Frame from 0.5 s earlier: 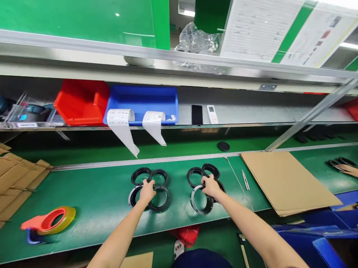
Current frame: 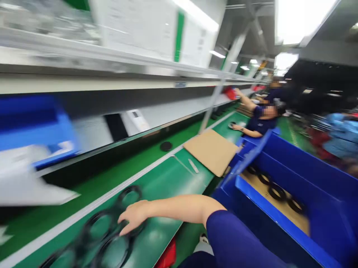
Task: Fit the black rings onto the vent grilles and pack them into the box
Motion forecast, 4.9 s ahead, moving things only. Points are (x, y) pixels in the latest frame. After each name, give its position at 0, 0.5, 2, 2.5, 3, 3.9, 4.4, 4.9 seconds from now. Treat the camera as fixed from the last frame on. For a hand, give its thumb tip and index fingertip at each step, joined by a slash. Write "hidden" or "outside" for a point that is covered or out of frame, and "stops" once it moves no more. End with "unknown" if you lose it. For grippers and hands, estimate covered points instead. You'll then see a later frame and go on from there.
bunch of four black rings: (272, 188) (272, 188) (253, 176) (228, 178) (187, 182) (169, 191) stops
round black vent grille: (166, 147) (166, 147) (166, 147) (166, 147) (166, 147) (166, 147) (145, 169) (142, 227)
large blue plastic crate with flaps: (285, 197) (308, 194) (282, 182) (248, 172) (241, 180) stops
right hand: (125, 238)/(122, 222) (261, 198)/(266, 182) (256, 173)/(257, 169) unknown

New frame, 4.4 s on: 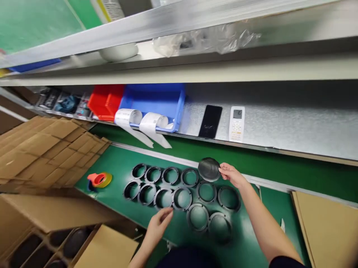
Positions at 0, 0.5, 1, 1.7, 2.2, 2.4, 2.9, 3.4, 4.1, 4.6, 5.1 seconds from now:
round black vent grille: (209, 170) (164, 223) (123, 226) (125, 256) (135, 258) (139, 260) (142, 250) (140, 236) (220, 225) (223, 231) (233, 234)
left hand: (173, 216)/(173, 213) (131, 214)/(162, 207) outside/(118, 215) outside/(118, 226) outside/(128, 230) (96, 267)/(131, 230) (100, 254)/(134, 225) (122, 233)/(137, 225) (161, 237)/(169, 232) (155, 242)/(161, 238) (200, 250)/(201, 233)
right hand: (217, 168)/(221, 170) (164, 221)/(172, 216) (104, 266)/(114, 266) outside/(120, 262) outside/(128, 256) outside/(131, 257) (147, 249)/(137, 245) outside/(138, 237) (210, 234)/(220, 213) (212, 228)/(223, 211) (221, 237)/(227, 221)

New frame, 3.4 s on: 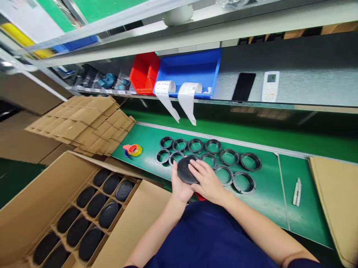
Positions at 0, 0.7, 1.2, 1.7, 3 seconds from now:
round black vent grille: (189, 170) (243, 179) (247, 180) (254, 185) (129, 218)
left hand: (178, 164)/(188, 160) (200, 177)/(204, 177) (194, 183)/(197, 182) (231, 188)/(230, 180) (112, 229)/(122, 211)
right hand: (193, 182)/(190, 167) (235, 183)/(245, 168) (239, 176)/(249, 165) (245, 186)/(250, 175) (126, 217)/(135, 206)

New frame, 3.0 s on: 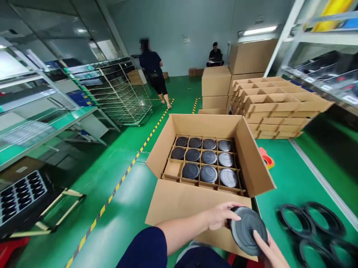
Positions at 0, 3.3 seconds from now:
left hand: (243, 224)/(245, 211) outside

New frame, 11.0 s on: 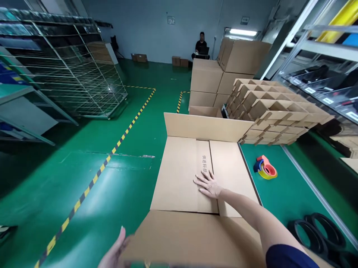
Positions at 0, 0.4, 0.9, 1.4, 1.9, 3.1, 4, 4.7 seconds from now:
large cardboard box with dividers: (201, 182) (210, 163) (211, 155) (192, 159) (183, 164) (184, 164) (192, 168) (179, 156)
right hand: (201, 191)/(195, 182) (214, 128)/(213, 118) (222, 128)/(224, 126) (241, 141)/(243, 142) (213, 161)/(216, 151) (226, 228)/(226, 235) (197, 166)/(202, 162) (168, 139)/(167, 136)

